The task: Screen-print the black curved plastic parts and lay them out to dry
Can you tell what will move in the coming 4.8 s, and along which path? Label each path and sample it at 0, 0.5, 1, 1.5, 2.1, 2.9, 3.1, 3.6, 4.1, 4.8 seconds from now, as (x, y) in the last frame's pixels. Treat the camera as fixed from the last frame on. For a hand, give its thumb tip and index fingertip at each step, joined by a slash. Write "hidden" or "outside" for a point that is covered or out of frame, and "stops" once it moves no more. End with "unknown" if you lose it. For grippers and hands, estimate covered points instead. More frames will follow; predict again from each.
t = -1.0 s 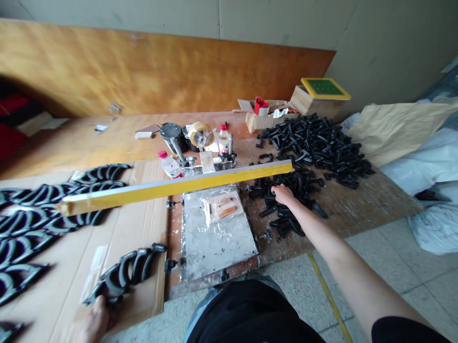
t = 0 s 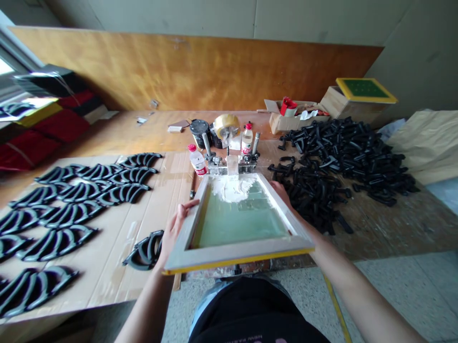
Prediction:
screen-printing frame with green mesh: (236, 217) (237, 222) (237, 222) (237, 204) (286, 161) stops
small wooden squeegee: (233, 166) (232, 191) (236, 208) (235, 158) stops
black curved plastic handle: (133, 259) (133, 259) (133, 259) (133, 259) (133, 259) (133, 259) (133, 259) (130, 254) (119, 253) (119, 254)
black curved plastic handle: hidden hidden hidden hidden (178, 231) (79, 265) (60, 271) (60, 270) (53, 268) (36, 284)
black curved plastic handle: (144, 253) (144, 253) (144, 253) (144, 253) (144, 253) (144, 253) (144, 253) (144, 253) (134, 242) (128, 242)
black curved plastic handle: (154, 247) (154, 247) (154, 247) (154, 247) (154, 247) (154, 247) (160, 229) (157, 225) (149, 232) (145, 235)
black curved plastic handle: (164, 243) (164, 243) (164, 243) (164, 243) (164, 243) (143, 231) (159, 222) stops
left hand: (185, 206)/(199, 204) (206, 226)/(203, 218) (206, 225)/(203, 218) (180, 198)/(194, 194) (193, 228)/(207, 231) unknown
right hand: (265, 190)/(260, 185) (237, 194)/(235, 195) (241, 208)/(235, 210) (262, 162)/(260, 159) (208, 230)/(207, 228) (140, 246)/(140, 240) (152, 236)/(154, 231) (146, 238)/(148, 236) (141, 244)/(138, 243) (156, 235)/(158, 233)

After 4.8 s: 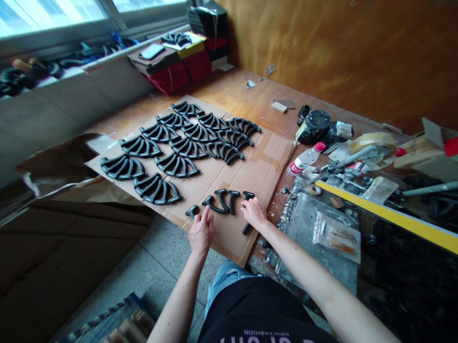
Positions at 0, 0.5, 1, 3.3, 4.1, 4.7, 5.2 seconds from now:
screen-printing frame with green mesh: (388, 208) (388, 208) (388, 208) (388, 208) (388, 208) (388, 208) (378, 226)
black curved plastic handle: (213, 206) (210, 201) (211, 198) (224, 176) stops
black curved plastic handle: (193, 213) (201, 204) (201, 200) (220, 177) stops
black curved plastic handle: (223, 201) (223, 201) (222, 198) (228, 176) stops
black curved plastic handle: (233, 201) (233, 198) (230, 196) (233, 178) stops
black curved plastic handle: (248, 199) (243, 198) (240, 198) (237, 181) stops
black curved plastic handle: hidden hidden hidden hidden (356, 241) (335, 234) hidden
left hand: (212, 216)/(208, 207) (221, 209)/(217, 204) (218, 208)/(214, 199) unknown
right hand: (242, 208)/(241, 206) (232, 210)/(235, 204) (232, 209)/(232, 202) (416, 296)/(426, 289) (365, 252)/(356, 247) (331, 245)/(333, 228) (402, 234)/(418, 221)

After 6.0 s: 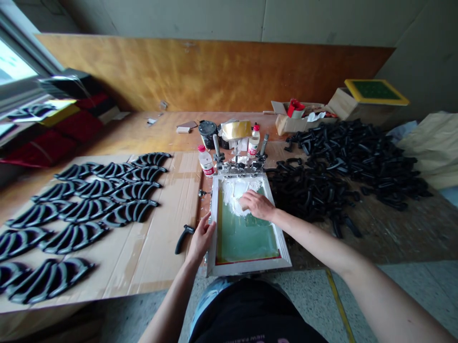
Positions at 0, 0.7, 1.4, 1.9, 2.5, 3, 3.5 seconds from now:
screen-printing frame with green mesh: (246, 221) (246, 200) (245, 173) (245, 173) (246, 222) stops
small wooden squeegee: (243, 202) (248, 164) (248, 164) (248, 164) (248, 164) (243, 204) (244, 195)
black curved plastic handle: hidden (247, 203) (167, 239) (170, 240) (173, 242) stops
black curved plastic handle: hidden hidden (293, 207) (252, 204) hidden hidden hidden
right hand: (249, 203)/(244, 205) (266, 189)/(266, 184) (291, 208)/(287, 207) (253, 207)/(250, 202) (270, 182)/(268, 175) (248, 206)/(247, 207) (243, 201)/(240, 198)

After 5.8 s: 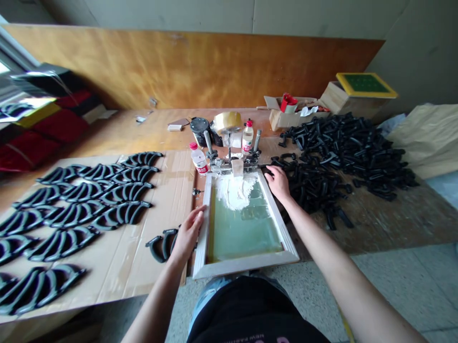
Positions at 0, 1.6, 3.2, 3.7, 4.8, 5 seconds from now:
screen-printing frame with green mesh: (242, 219) (243, 168) (241, 217) (239, 217) (242, 175) (242, 171)
small wooden squeegee: (238, 168) (238, 168) (238, 168) (237, 194) (230, 157) (230, 157)
black curved plastic handle: hidden (241, 200) (146, 255) stops
left hand: (204, 213)/(205, 208) (183, 177)/(197, 174) (196, 206)/(205, 203) (210, 220)/(207, 213) (182, 177)/(196, 173) (210, 195)/(219, 195)
right hand: (265, 174)/(264, 167) (255, 193)/(253, 185) (266, 181)/(261, 177) (243, 195)/(240, 196) (260, 182)/(260, 178) (243, 204)/(241, 201)

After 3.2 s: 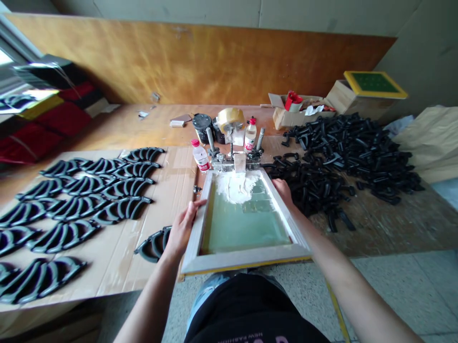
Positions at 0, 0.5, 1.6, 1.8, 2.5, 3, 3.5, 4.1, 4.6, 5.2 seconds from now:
screen-printing frame with green mesh: (242, 217) (240, 216) (245, 175) (245, 170) (245, 170) (245, 170) (241, 214) (238, 217) (239, 216) (247, 174)
small wooden squeegee: (240, 163) (238, 193) (233, 155) (233, 155) (233, 155) (233, 155) (233, 155) (237, 201) (240, 196) (239, 154)
black curved plastic handle: hidden hidden (243, 199) (240, 197) (135, 262) stops
black curved plastic handle: hidden hidden hidden hidden (273, 188) (244, 198) hidden hidden hidden (242, 199)
left hand: (196, 204)/(205, 201) (210, 218)/(208, 211) (183, 174)/(198, 171) (211, 193)/(220, 193) (141, 261)/(143, 275) (163, 200)/(171, 200) (194, 201)/(204, 199) (209, 217)/(208, 211) (209, 216)/(207, 210) (184, 169)/(196, 167)
right hand: (268, 181)/(263, 176) (244, 194)/(241, 194) (261, 181)/(261, 177) (244, 203)/(242, 199) (274, 192)/(277, 195) (254, 200)/(250, 198) (273, 178)/(269, 177) (246, 200)/(243, 203) (241, 198)/(236, 196) (257, 193)/(254, 186)

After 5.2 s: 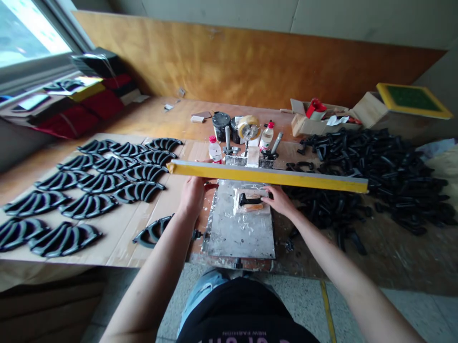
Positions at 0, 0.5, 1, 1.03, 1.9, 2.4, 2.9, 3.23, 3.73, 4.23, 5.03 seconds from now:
screen-printing frame with green mesh: (261, 176) (259, 174) (259, 174) (259, 174) (259, 174) (259, 174) (259, 174) (259, 174) (259, 174) (252, 205) (245, 218)
small wooden squeegee: (253, 156) (253, 156) (253, 156) (253, 156) (253, 156) (253, 156) (253, 156) (253, 156) (253, 156) (253, 156) (244, 198)
black curved plastic handle: (175, 225) (175, 225) (166, 227) (165, 227) (153, 226) (134, 218) (140, 219) stops
black curved plastic handle: (162, 228) (162, 228) (162, 228) (162, 228) (146, 226) (125, 216) (132, 219) stops
black curved plastic handle: (153, 232) (153, 232) (153, 232) (153, 232) (138, 226) (115, 215) (123, 219) stops
black curved plastic handle: (143, 239) (143, 239) (143, 239) (143, 239) (127, 228) (103, 216) (113, 221) stops
black curved plastic handle: (250, 200) (185, 225) (123, 256) (116, 254) (108, 232) (92, 220) (103, 224) stops
black curved plastic handle: hidden hidden hidden hidden hidden hidden hidden (287, 198) (248, 199) hidden hidden
left hand: (201, 162)/(211, 163) (196, 221)/(209, 222) (134, 250)/(140, 258) (134, 248)/(140, 256) (159, 235)/(151, 228) (135, 225)/(123, 216) (194, 223)/(187, 217) (201, 215)/(194, 209) (202, 176)/(200, 171) (203, 183)/(213, 187) (216, 212)/(214, 205)
right hand: (265, 197)/(263, 189) (212, 222)/(204, 221) (168, 234)/(172, 232) (167, 235)/(171, 232) (159, 232)/(156, 227) (227, 205)/(223, 200) (294, 193)/(288, 190) (287, 201)/(287, 198) (250, 207)/(245, 203) unknown

